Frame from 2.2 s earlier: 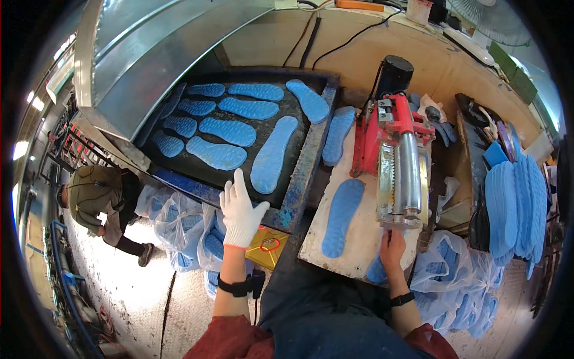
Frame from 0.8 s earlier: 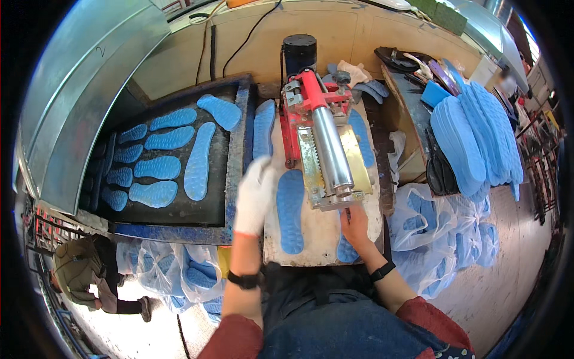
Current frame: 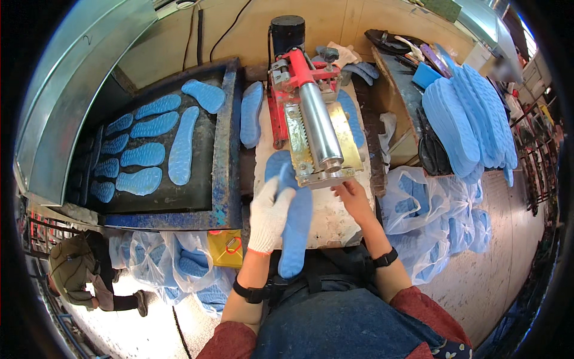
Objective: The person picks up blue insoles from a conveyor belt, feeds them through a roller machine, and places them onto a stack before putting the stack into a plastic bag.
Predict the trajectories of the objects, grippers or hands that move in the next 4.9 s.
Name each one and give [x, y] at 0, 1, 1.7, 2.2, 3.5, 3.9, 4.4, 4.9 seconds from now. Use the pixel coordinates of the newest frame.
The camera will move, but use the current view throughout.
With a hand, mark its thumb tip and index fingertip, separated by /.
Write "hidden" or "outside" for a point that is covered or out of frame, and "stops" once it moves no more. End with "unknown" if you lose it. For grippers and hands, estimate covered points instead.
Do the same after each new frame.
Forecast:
blue insole: [296, 223] [301, 151] [294, 123] [284, 179] [382, 168] [340, 127] [282, 186] [198, 157]
blue insole: [276, 166] [276, 166] [276, 166] [276, 166] [276, 166] [276, 166] [276, 166] [274, 191]
left hand: [291, 192]/[285, 182] [300, 161]/[291, 142] [296, 135]/[279, 123] [268, 137]/[261, 134] [229, 210]/[227, 183] [301, 132]/[282, 87] [265, 182]/[273, 159] [175, 130]/[201, 130]
right hand: [335, 183]/[332, 184] [338, 193]/[338, 192] [337, 193]/[336, 189] [332, 194]/[328, 189] [394, 172]/[396, 145] [379, 149]/[379, 123] [316, 189]/[314, 180] [280, 199]/[295, 172]

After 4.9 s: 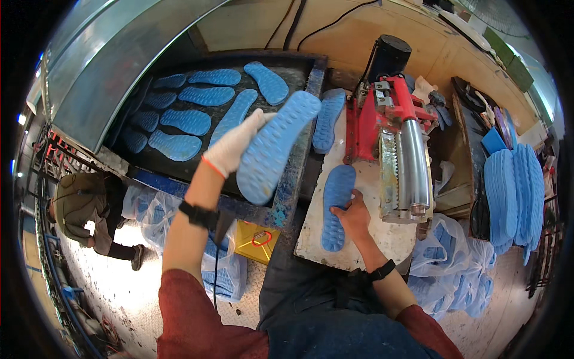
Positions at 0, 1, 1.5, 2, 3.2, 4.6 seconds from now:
blue insole: [276, 148] [256, 146] stops
blue insole: [336, 206] [442, 166] [394, 171] [345, 175] [284, 78] [284, 78]
left hand: [260, 111]/[285, 121] [366, 160]/[357, 119] [360, 160]/[361, 145] [314, 127]/[343, 137] [346, 232]/[346, 234] [374, 223]/[375, 221]
right hand: [331, 212]/[353, 191] [448, 183]/[443, 162] [410, 216]/[413, 205] [380, 220]/[386, 207] [432, 231]/[431, 226] [435, 253]/[443, 241]

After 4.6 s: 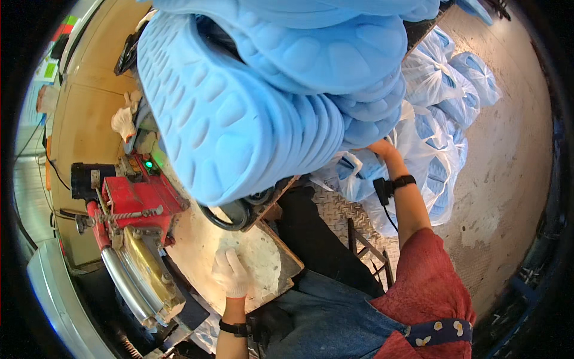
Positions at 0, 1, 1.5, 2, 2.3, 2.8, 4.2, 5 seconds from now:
stack of blue insoles: hidden [332, 281] [282, 294] [274, 292] [264, 283] [231, 249] [232, 254] [232, 254]
left hand: [232, 252]/[231, 249] [303, 340]/[278, 298] [287, 336]/[234, 297] [295, 323]/[225, 288] [261, 302]/[232, 266] [215, 262]/[207, 246] [217, 261]/[190, 247] [221, 262]/[192, 246]
right hand: [355, 150]/[356, 117] [373, 267]/[338, 252] [330, 290]/[290, 270] [317, 299]/[276, 266] [268, 286]/[279, 229] [250, 229]/[247, 200] [322, 187]/[331, 159] [339, 171]/[334, 154]

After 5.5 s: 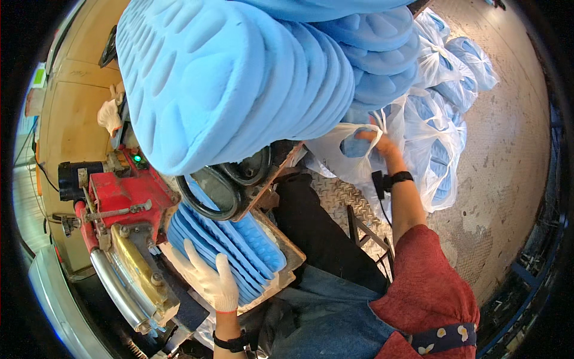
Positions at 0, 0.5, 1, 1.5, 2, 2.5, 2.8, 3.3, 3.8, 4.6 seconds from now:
stack of blue insoles: hidden hidden [398, 176] [326, 280] [356, 316] [203, 318] [195, 347] [184, 337] [185, 345] [182, 344]
blue insole: hidden hidden hidden hidden hidden outside [79, 100] hidden hidden hidden
left hand: [215, 257]/[184, 241] [215, 261]/[183, 247] [257, 299]/[207, 283] [338, 315]/[355, 290] [321, 343]/[318, 318] [240, 348]/[217, 318] [205, 347]/[182, 313] [191, 356]/[174, 330] [192, 354]/[178, 337] outside/[175, 329]
right hand: [357, 133]/[357, 121] [326, 125]/[332, 105] [410, 217]/[413, 147] [359, 308]/[351, 267] [434, 330]/[422, 275] outside [38, 111]/[67, 63] [130, 323]/[82, 288] outside outside

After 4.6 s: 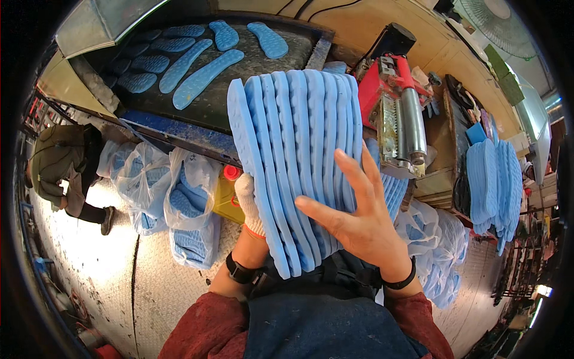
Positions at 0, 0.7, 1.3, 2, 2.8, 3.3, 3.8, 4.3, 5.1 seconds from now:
blue insole: [268, 40] [268, 40] [268, 40] [268, 40] [247, 39] [236, 38] stops
stack of blue insoles: [296, 166] [325, 184] [320, 161] stops
blue insole: hidden hidden hidden hidden hidden hidden [354, 189] [357, 166] [369, 136]
left hand: [245, 174]/[280, 144] [332, 195]/[305, 157] [350, 166]/[347, 138] [306, 74]/[305, 65] [276, 65]/[261, 59] [313, 142]/[320, 124] [344, 174]/[341, 160] [356, 145]/[355, 138] [365, 124]/[371, 101]
right hand: [324, 216]/[309, 200] [338, 195]/[345, 170] [342, 165]/[342, 159] [355, 183]/[355, 177] [357, 186]/[356, 181] [356, 170]/[365, 153] [378, 161]/[388, 150] [367, 178]/[367, 176] [362, 182]/[365, 185]

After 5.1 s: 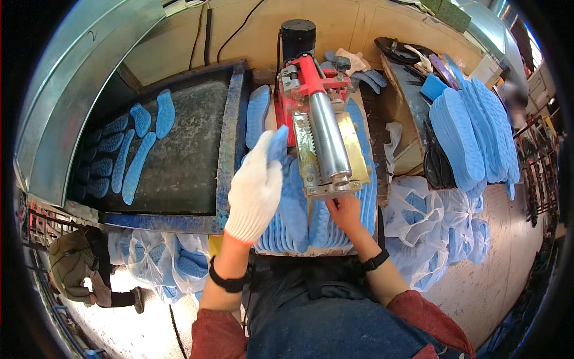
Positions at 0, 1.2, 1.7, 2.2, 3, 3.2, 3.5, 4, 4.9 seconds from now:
blue insole: [285, 175] [279, 212] [390, 179] [343, 149] [266, 209] [200, 173] [191, 176] [177, 177] [177, 177]
blue insole: hidden hidden hidden hidden [305, 184] [306, 201] [353, 220] [340, 143] [217, 172]
blue insole: hidden hidden hidden hidden hidden hidden hidden [292, 223] [319, 203]
left hand: [276, 166]/[274, 137] [260, 210]/[276, 178] [253, 226]/[241, 165] [293, 164]/[277, 121] [198, 200]/[228, 187] [186, 170]/[181, 168] [156, 178]/[158, 180] [301, 130]/[287, 93] [179, 164]/[200, 146]
right hand: [326, 199]/[331, 201] [314, 232]/[304, 218] [399, 187]/[398, 162] [381, 162]/[378, 138] [302, 205]/[319, 178] [309, 196]/[323, 177] [357, 186]/[360, 171] [367, 157]/[364, 136] [332, 187]/[337, 172]

